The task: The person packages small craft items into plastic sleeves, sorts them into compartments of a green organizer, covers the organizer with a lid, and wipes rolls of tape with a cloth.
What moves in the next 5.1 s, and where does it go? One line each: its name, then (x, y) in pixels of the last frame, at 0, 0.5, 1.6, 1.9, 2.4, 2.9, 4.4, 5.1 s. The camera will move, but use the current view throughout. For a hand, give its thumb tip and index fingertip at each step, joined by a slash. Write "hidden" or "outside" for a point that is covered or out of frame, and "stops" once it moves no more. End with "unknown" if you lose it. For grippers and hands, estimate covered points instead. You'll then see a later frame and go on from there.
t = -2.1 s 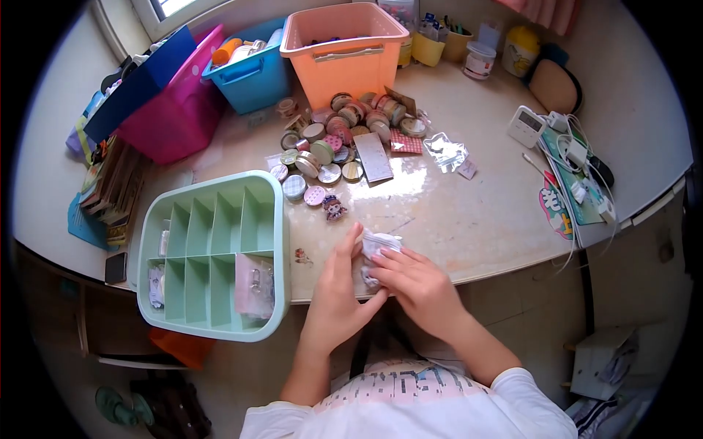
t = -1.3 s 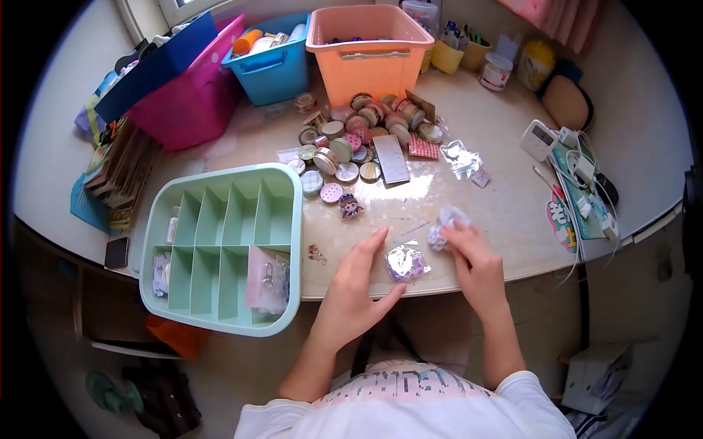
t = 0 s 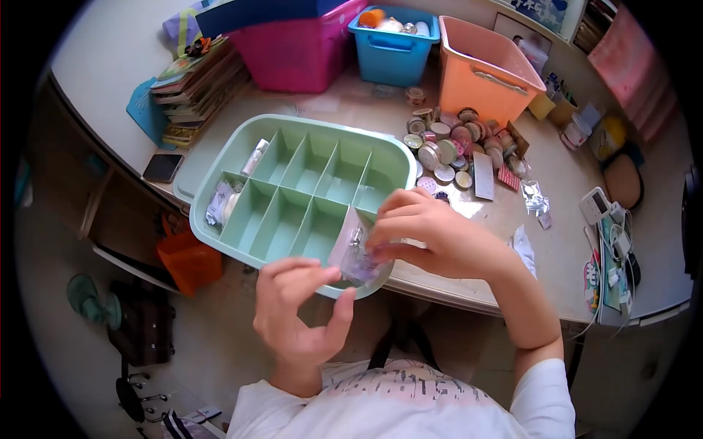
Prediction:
white cloth: (523, 250) (523, 250) (523, 250) (523, 250) (523, 250) (523, 250) (477, 237) (520, 257)
clear sleeve with pink ribbon charm: (528, 163) (528, 163) (528, 163) (528, 163) (530, 164) (532, 175) (459, 244) (458, 248)
left hand: (350, 283)/(333, 270) (352, 261)/(348, 254) (489, 280)/(495, 273) (476, 264)/(479, 251) (473, 266)/(476, 253) (473, 266)/(477, 245) (465, 262)/(469, 214) (464, 255)/(469, 236)
right hand: (381, 263)/(374, 251) (377, 253)/(376, 249) (533, 210)/(534, 200) (541, 210)/(546, 201) (529, 191)/(534, 174) (548, 187)/(546, 179) (473, 262)/(465, 242) (524, 260)/(522, 250)

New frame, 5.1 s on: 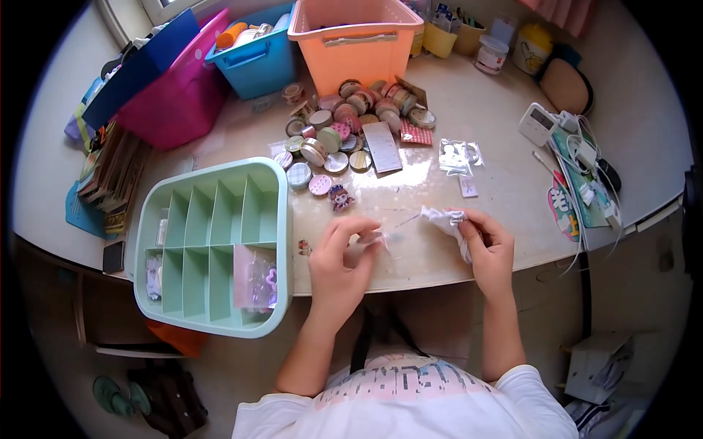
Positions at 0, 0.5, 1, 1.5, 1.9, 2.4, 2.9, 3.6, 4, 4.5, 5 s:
white cloth: (448, 223) (375, 225) (429, 227) (453, 206) stops
clear sleeve with purple charms: (264, 285) (264, 285) (264, 285) (264, 285) (264, 285) (264, 285) (264, 285) (264, 285) (264, 285) (252, 289) (253, 254)
clear sleeve with pink ribbon charm: (366, 241) (356, 242) (381, 245) (379, 255) (284, 232) (230, 246) (224, 251) (236, 271) (230, 273) (221, 277) (212, 280)
left hand: (377, 246)/(371, 225) (370, 264)/(351, 206) (378, 265)/(365, 213) (363, 291)/(352, 271) (231, 287)/(225, 278) (235, 288)/(228, 277) (254, 286)/(242, 289) (251, 298)/(242, 295) (245, 294)/(232, 269) (238, 284)/(234, 266) (233, 294)/(229, 279)
right hand: (458, 222)/(453, 212) (378, 259)/(362, 248) (439, 249)/(425, 230) (381, 268)/(370, 248) (302, 227)/(292, 207) (244, 238)/(236, 224) (243, 236)/(236, 231) (258, 257)/(249, 249) (262, 255)/(261, 251) (265, 263)/(242, 256) (256, 237)/(237, 230)

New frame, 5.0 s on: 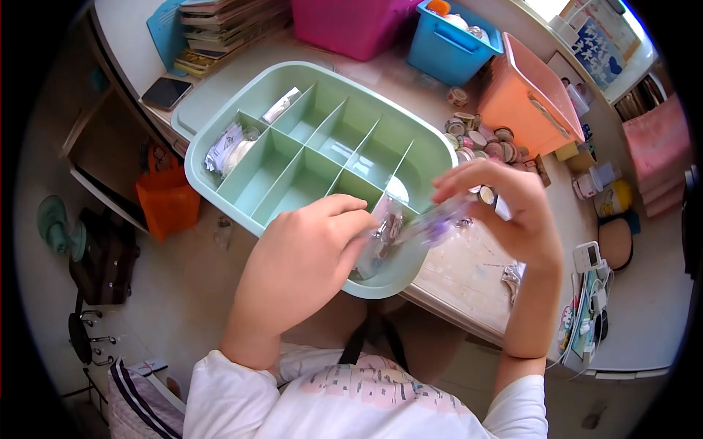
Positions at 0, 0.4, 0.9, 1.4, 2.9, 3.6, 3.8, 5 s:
white cloth: (513, 281) (513, 281) (513, 281) hidden (522, 278) (550, 281) (550, 281) (499, 269)
clear sleeve with purple charms: (437, 223) (427, 216) (459, 192) (422, 224) (389, 247) stops
packet with blue and white header card: (505, 198) (505, 198) (505, 198) (505, 198) (505, 198) (508, 194) (511, 200) (499, 283)
pink backed packet: (376, 228) (387, 213) (383, 213) (380, 227) stops
left hand: (363, 239)/(368, 221) (378, 240)/(368, 237) (376, 215)/(369, 209) (363, 225)/(360, 220) (504, 283)/(518, 268) (493, 262)/(500, 244) (494, 263)/(500, 244) (484, 298)/(518, 236)
right hand: (455, 211)/(451, 194) (446, 191)/(437, 172) (474, 173)/(467, 158) (429, 207)/(419, 196) (511, 293)/(518, 282) (491, 209)/(518, 179) (515, 218)/(526, 199) (496, 280)/(501, 268)

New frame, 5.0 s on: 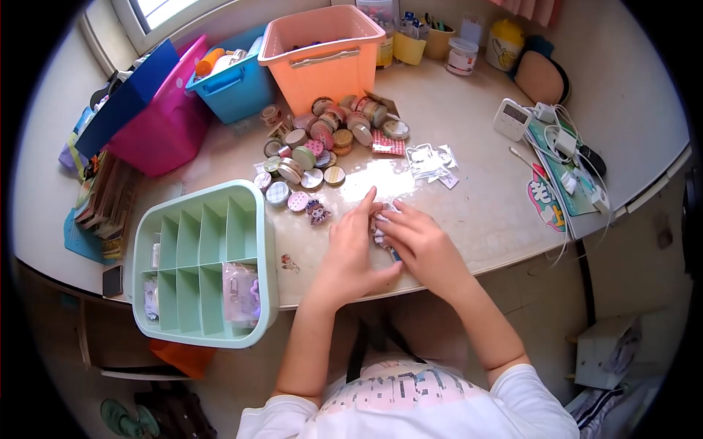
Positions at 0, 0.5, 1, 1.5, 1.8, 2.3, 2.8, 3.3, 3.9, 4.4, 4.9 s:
white cloth: (381, 230) (405, 242) (450, 235) (451, 238) (389, 251) (412, 240) (392, 206) (365, 218) (431, 199) (398, 221) (410, 241)
packet with blue and white header card: (391, 244) (396, 226) (396, 239) (387, 241) (383, 233) (380, 238) (374, 243) (362, 256) (371, 236) (377, 242) (374, 242)
left hand: (396, 264)/(372, 188) (395, 264)/(375, 192) (384, 251)/(372, 220) (362, 283)/(383, 259) (376, 287)/(359, 228) (379, 298)/(355, 227) (379, 287)/(334, 215) (379, 289)/(337, 213) (350, 233)/(344, 221) (387, 286)/(373, 266) (383, 289)/(354, 232)
right hand: (391, 241)/(383, 229) (410, 260)/(402, 241) (454, 231)/(449, 217) (454, 228)/(452, 214) (393, 277)/(383, 262) (399, 276)/(387, 257) (383, 225)/(379, 215) (365, 246)/(354, 239) (426, 208)/(429, 195) (404, 238)/(401, 223) (404, 265)/(392, 255)

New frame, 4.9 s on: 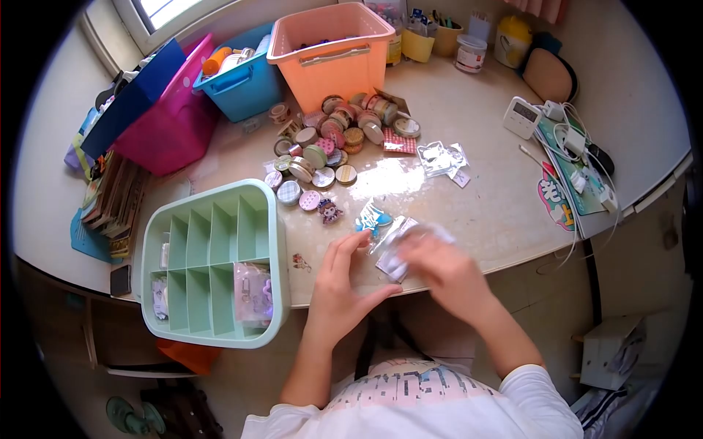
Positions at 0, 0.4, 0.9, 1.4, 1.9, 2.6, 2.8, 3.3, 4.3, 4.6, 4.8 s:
white cloth: (423, 240) (469, 209) (469, 209) (469, 209) (469, 209) (469, 209) (469, 209) (469, 209) (469, 209) (471, 208) (466, 205)
packet with blue and white header card: (387, 241) (397, 241) (358, 255) (244, 224) (260, 230) (257, 299) stops
green compartment organizer: (213, 262) (213, 262) (213, 262) (213, 262) (218, 263) (228, 258) (224, 259) (220, 251) stops
clear sleeve with pale blue round badge: hidden hidden hidden hidden hidden hidden hidden hidden (383, 233) (400, 250) (391, 256)
left hand: (395, 288)/(367, 231) (387, 251)/(361, 206) (349, 273)/(338, 246) (230, 296)/(191, 277) (284, 316)/(258, 301) (223, 357)/(217, 347) (209, 357)/(201, 344) (225, 337)/(162, 315) (387, 243)/(374, 205) (388, 268)/(391, 249) (396, 287)/(378, 236)
right hand: (416, 265)/(404, 254) (423, 245)/(420, 211) (380, 259)/(380, 204) (235, 203)/(225, 196) (262, 213)/(257, 208) (298, 324)/(283, 303) (292, 352)/(270, 335) (339, 293)/(318, 280) (434, 207)/(433, 178) (467, 216)/(464, 199) (462, 217)/(455, 197)

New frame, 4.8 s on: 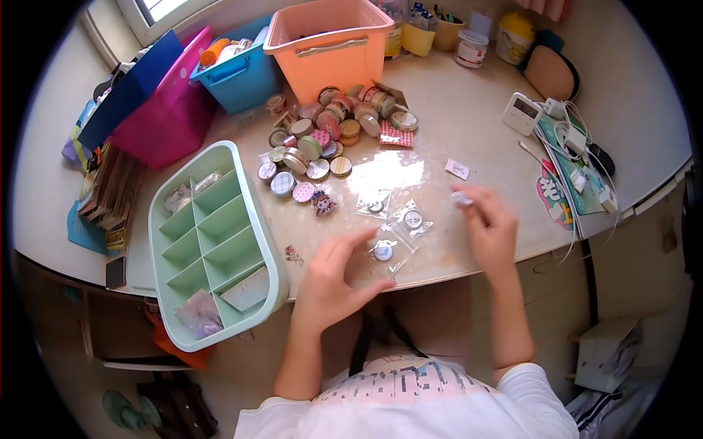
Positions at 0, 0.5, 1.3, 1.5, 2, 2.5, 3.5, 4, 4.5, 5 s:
white cloth: (462, 200) (408, 231) (451, 228) (421, 230) (394, 241) (435, 224) (454, 218) (454, 218) (454, 218) (452, 212)
clear sleeve with pale blue round badge: (384, 250) (374, 256) (373, 243) (386, 238) (383, 239) (379, 240) (233, 296) (245, 308) stops
clear sleeve with white round badge: (412, 219) (412, 219) (412, 219) (412, 219) (412, 219) (412, 219) (412, 219) (412, 219) (366, 226) (417, 218)
left hand: (389, 282)/(372, 230) (384, 276)/(373, 226) (375, 258)/(360, 221) (368, 260)/(373, 244) (350, 257)/(348, 234) (377, 260)/(363, 216) (211, 299)/(197, 294) (208, 299)/(201, 286) (361, 270)/(353, 240) (379, 215)/(358, 173)
right hand: (458, 212)/(452, 191) (395, 261)/(376, 242) (460, 232)/(454, 217) (428, 234)/(421, 213) (388, 264)/(376, 245) (440, 242)/(432, 223) (236, 286)/(228, 282) (289, 226)/(285, 213) (372, 229)/(369, 222) (460, 226)/(457, 210)

